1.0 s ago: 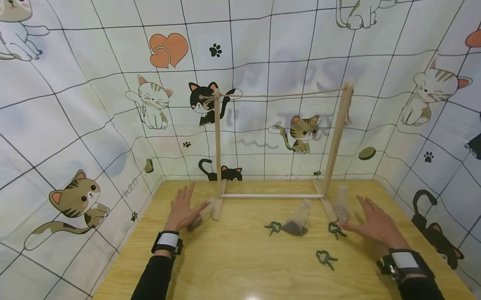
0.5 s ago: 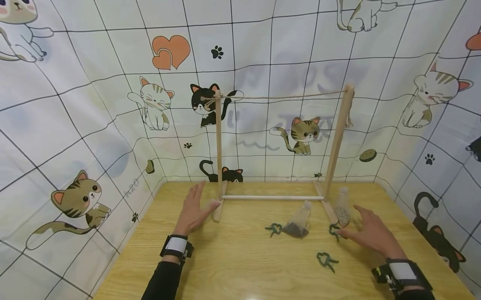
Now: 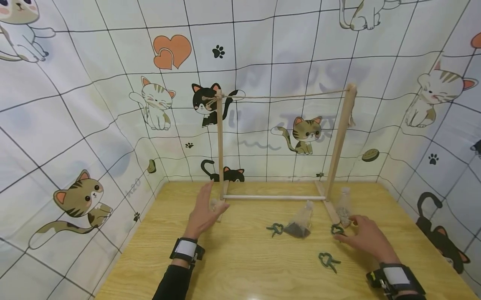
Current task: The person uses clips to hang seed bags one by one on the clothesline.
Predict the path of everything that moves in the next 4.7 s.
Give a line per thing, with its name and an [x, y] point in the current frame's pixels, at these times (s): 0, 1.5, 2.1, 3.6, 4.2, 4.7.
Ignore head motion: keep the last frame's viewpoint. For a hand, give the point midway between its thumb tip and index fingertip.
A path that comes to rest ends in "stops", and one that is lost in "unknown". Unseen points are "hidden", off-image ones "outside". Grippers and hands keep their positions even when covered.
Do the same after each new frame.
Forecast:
green plastic clip: [337, 231] [338, 230] [336, 228] [292, 218] [284, 221] [283, 224]
right hand: [345, 228] [342, 235] [341, 232] [299, 221] [289, 225] [287, 227]

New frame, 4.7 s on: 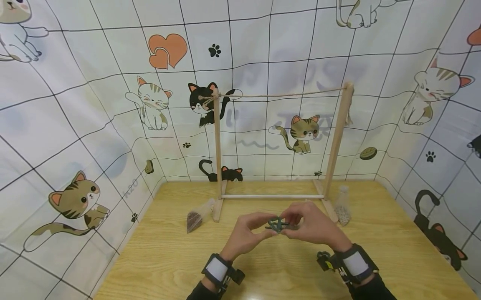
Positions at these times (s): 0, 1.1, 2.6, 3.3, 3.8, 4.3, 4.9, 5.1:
green plastic clip: [281, 223] [273, 210] [280, 208] [292, 202] [303, 199] [310, 200] stops
left hand: [279, 224] [271, 213] [270, 208] [246, 198] [224, 197] [208, 201] [205, 213] [203, 214]
right hand: [284, 226] [284, 210] [289, 205] [304, 199] [315, 197] [323, 198] stops

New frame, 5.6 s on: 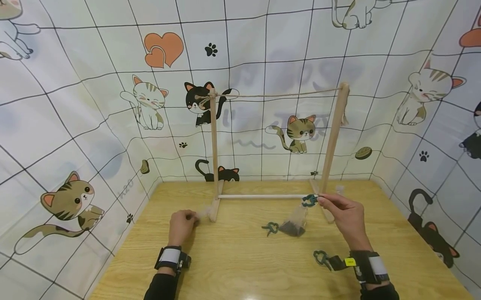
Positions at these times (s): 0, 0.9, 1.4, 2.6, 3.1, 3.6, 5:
green plastic clip: [310, 200] [310, 194] [304, 179] [281, 132] [269, 115] [256, 100] [240, 99]
mesh bag of reddish-brown seeds: [200, 217] [202, 210] [209, 198] [229, 162] [232, 147] [235, 135] [238, 124]
left hand: [200, 217] [204, 208] [212, 194] [230, 156] [234, 141] [237, 130] [240, 118]
right hand: [324, 198] [322, 193] [316, 177] [293, 128] [279, 110] [265, 93] [246, 91]

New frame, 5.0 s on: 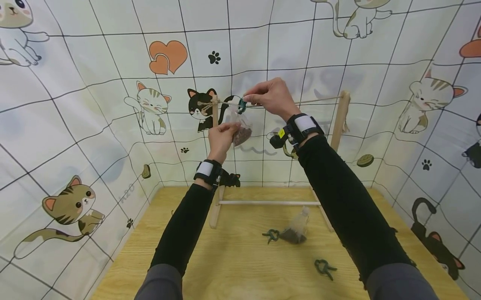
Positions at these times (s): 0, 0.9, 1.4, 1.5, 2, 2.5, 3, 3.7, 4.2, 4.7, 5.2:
green plastic clip: [242, 105] [239, 111] [240, 111] [240, 112] [242, 117] stops
mesh bag of reddish-brown seeds: [240, 130] [240, 131] [240, 136] [240, 137] [242, 144] stops
left hand: [242, 124] [241, 127] [242, 129] [242, 130] [245, 134] [245, 129] [242, 129] [239, 143] [241, 159] [245, 175] [248, 188]
right hand: [248, 97] [244, 105] [243, 108] [243, 109] [243, 113] [243, 113] [250, 114] [270, 135] [287, 152] [301, 170] [309, 185]

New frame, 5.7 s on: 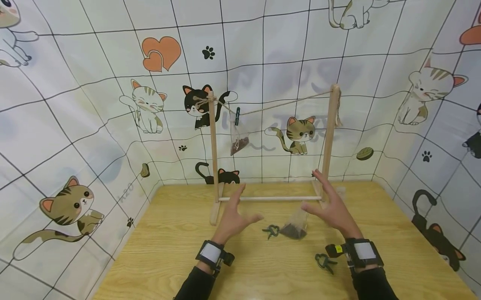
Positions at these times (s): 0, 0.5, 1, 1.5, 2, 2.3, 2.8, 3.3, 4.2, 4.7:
green plastic clip: [271, 231] [271, 231] [271, 231] [272, 230] [271, 230] [270, 222] [271, 209] [273, 205] [274, 207] [278, 200]
left hand: [256, 200] [268, 217] [272, 227] [273, 235] [269, 235] [269, 227] [270, 214] [271, 209] [272, 211] [274, 200]
right hand: [312, 189] [309, 195] [300, 199] [298, 200] [297, 200] [295, 200] [291, 200] [284, 203] [278, 208] [284, 201]

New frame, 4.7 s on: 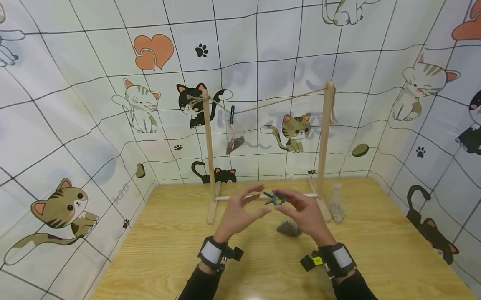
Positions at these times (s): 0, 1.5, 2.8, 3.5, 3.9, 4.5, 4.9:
green plastic clip: [274, 198] [269, 196] [249, 191] stops
left hand: [270, 198] [268, 195] [247, 188] stops
right hand: [280, 199] [276, 199] [304, 191] [300, 210] [297, 221] stops

